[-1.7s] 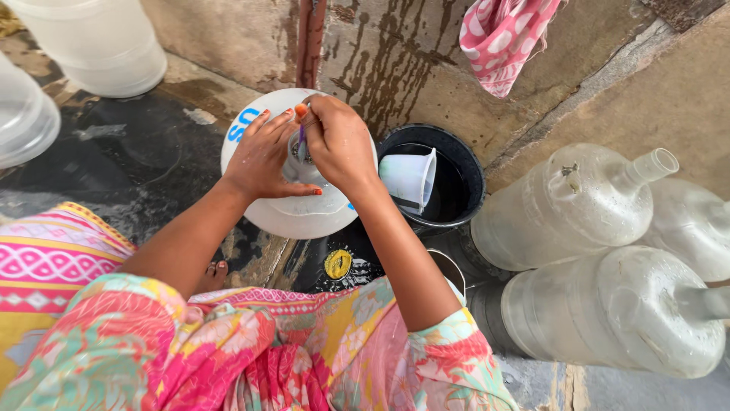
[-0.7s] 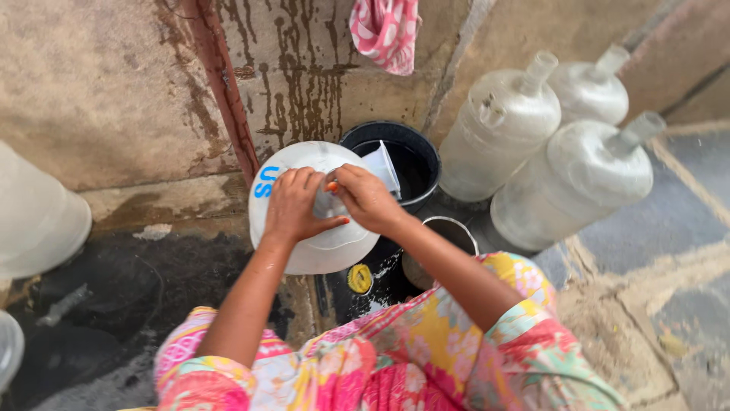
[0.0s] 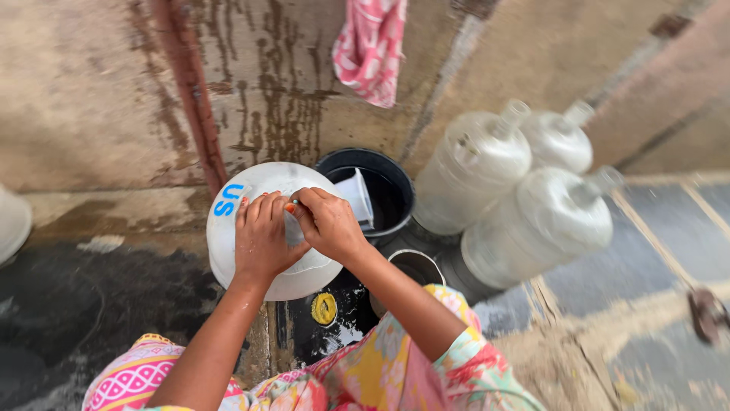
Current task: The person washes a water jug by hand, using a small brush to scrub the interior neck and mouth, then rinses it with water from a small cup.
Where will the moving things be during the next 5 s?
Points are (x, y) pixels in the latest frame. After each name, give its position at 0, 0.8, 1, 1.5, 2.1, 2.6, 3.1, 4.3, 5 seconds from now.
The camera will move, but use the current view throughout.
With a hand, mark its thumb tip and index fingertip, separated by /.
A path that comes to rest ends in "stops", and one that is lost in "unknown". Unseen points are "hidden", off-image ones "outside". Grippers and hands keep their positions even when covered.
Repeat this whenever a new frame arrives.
large water jug with blue US lettering: (278, 231) (286, 242) (279, 245) (272, 251) stops
purple toothbrush: (292, 203) (291, 217) (299, 212) (312, 211) (303, 228) (306, 223) (299, 227) (287, 233) (308, 225)
left hand: (313, 236)/(286, 200) (309, 245)/(279, 207) (309, 253)/(275, 211) (306, 267)/(273, 219) (304, 273)/(289, 217) (306, 278)/(289, 220) (309, 276)/(288, 217) (306, 254)/(278, 221) (301, 265)/(288, 223)
right hand: (294, 208)/(297, 205) (291, 211)/(293, 210) (299, 197)/(303, 199) (327, 185)/(326, 189) (314, 205)/(316, 205) (318, 196)/(322, 201) (301, 202)/(305, 206) (290, 215)/(292, 215) (326, 197)/(319, 207)

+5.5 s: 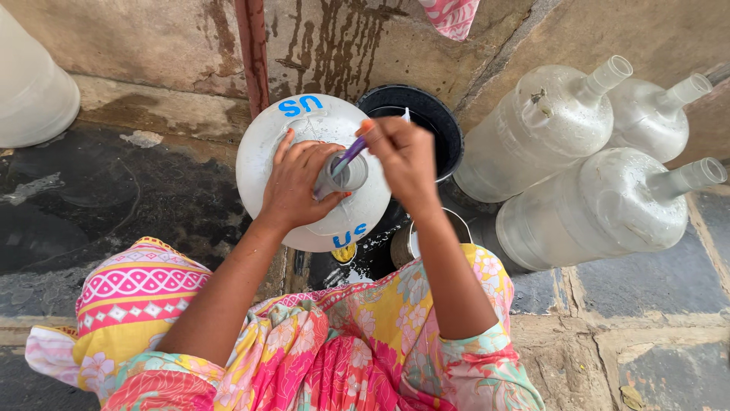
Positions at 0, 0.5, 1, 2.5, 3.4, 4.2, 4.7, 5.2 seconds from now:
large water jug with blue US lettering: (316, 174) (313, 176) (315, 176) (318, 177) (318, 178) (304, 170) stops
purple toothbrush: (351, 152) (346, 157) (348, 163) (358, 164) (383, 158) (336, 166) (381, 158) (378, 160)
left hand: (345, 195)/(340, 148) (342, 196)/(339, 150) (348, 195)/(342, 149) (324, 194)/(342, 152) (336, 208)/(345, 151) (331, 206)/(342, 151) stops
right hand: (367, 125)/(365, 131) (357, 127)/(357, 134) (363, 134)/(359, 131) (373, 145)/(372, 145) (405, 124)/(399, 134) (348, 151)/(347, 150) (417, 129)/(405, 135) (407, 133)/(400, 141)

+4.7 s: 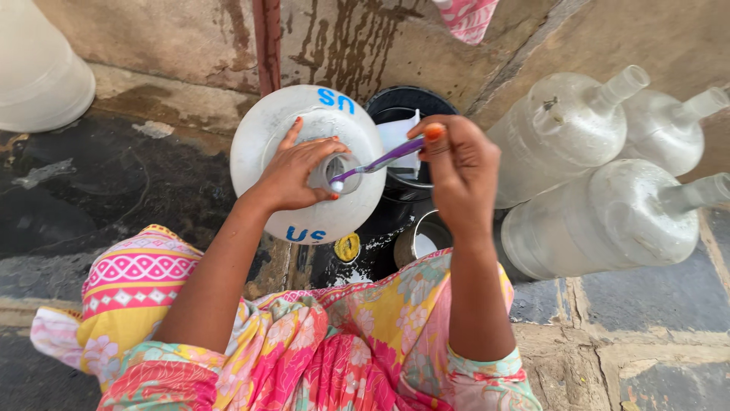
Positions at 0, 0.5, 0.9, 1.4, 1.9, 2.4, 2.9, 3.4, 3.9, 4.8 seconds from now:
purple toothbrush: (387, 158) (383, 159) (343, 157) (352, 161) (345, 160) (353, 154) (358, 161) (364, 158) (383, 162) (340, 154)
left hand: (335, 204)/(348, 155) (334, 199)/(345, 152) (341, 180)/(334, 137) (340, 195)/(342, 145) (338, 192)/(337, 143) (340, 191)/(340, 144) (341, 190)/(340, 142) (342, 190)/(341, 144) (343, 188)/(342, 139) (328, 189)/(330, 139)
right hand: (424, 130)/(411, 135) (414, 134)/(407, 141) (351, 140)/(351, 141) (366, 136)/(363, 144) (367, 143)/(361, 141) (373, 136)/(366, 135) (379, 144)/(373, 147) (384, 144)/(380, 145) (407, 141)/(402, 149) (359, 138)/(352, 139)

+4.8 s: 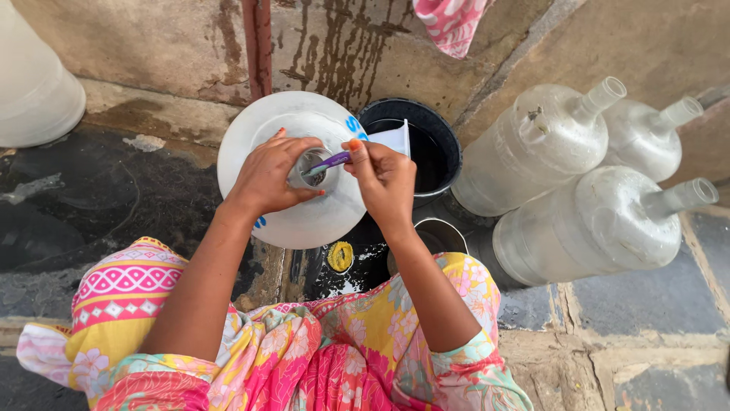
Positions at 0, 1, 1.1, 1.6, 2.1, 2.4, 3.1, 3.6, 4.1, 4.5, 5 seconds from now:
large water jug with blue US lettering: (295, 171) (309, 178) (307, 179) (302, 176) (302, 176) (305, 169) (307, 169) (302, 183) (304, 170) (308, 177) (316, 175)
purple toothbrush: (332, 161) (330, 177) (329, 179) (339, 166) (333, 174) (367, 180) (337, 177) (358, 181) (363, 174) (364, 164) (361, 163)
left hand: (320, 195)/(322, 147) (328, 211)/(342, 170) (327, 211)/(340, 167) (326, 207)/(336, 161) (328, 205)/(333, 160) (329, 202)/(334, 162) (341, 201)/(332, 149) (327, 213)/(345, 166) (340, 207)/(338, 143) (335, 202)/(337, 153) (337, 219)/(342, 147)
right hand: (350, 145)/(343, 147) (333, 177)/(328, 173) (338, 169)/(333, 163) (355, 141)/(349, 148) (349, 159)/(341, 153) (391, 167)/(384, 170) (346, 172)/(349, 168) (375, 164)/(369, 165) (381, 158)/(379, 162) (386, 140)/(381, 146) (378, 143)/(374, 149)

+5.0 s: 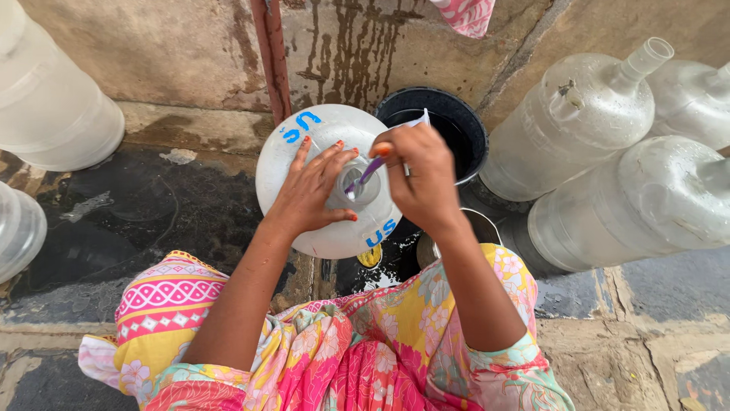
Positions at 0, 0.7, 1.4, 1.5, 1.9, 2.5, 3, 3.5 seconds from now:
large water jug with blue US lettering: (331, 183) (325, 185) (324, 186) (323, 188) (318, 185) (324, 187) (314, 186) (320, 186)
purple toothbrush: (370, 170) (394, 184) (368, 189) (350, 189) (363, 182) (373, 186) (356, 176) (382, 180)
left hand: (355, 224)/(354, 153) (351, 214)/(350, 165) (345, 219)/(358, 169) (345, 218)/(357, 169) (351, 210)/(350, 164) (347, 216)/(359, 169) (348, 207)/(344, 158) (345, 217)/(351, 167)
right hand: (385, 148)/(382, 154) (429, 156)/(422, 167) (383, 169)/(378, 175) (359, 168)/(353, 168) (379, 162)/(375, 169) (394, 163)/(388, 169) (378, 158)/(370, 163) (392, 170)/(384, 169)

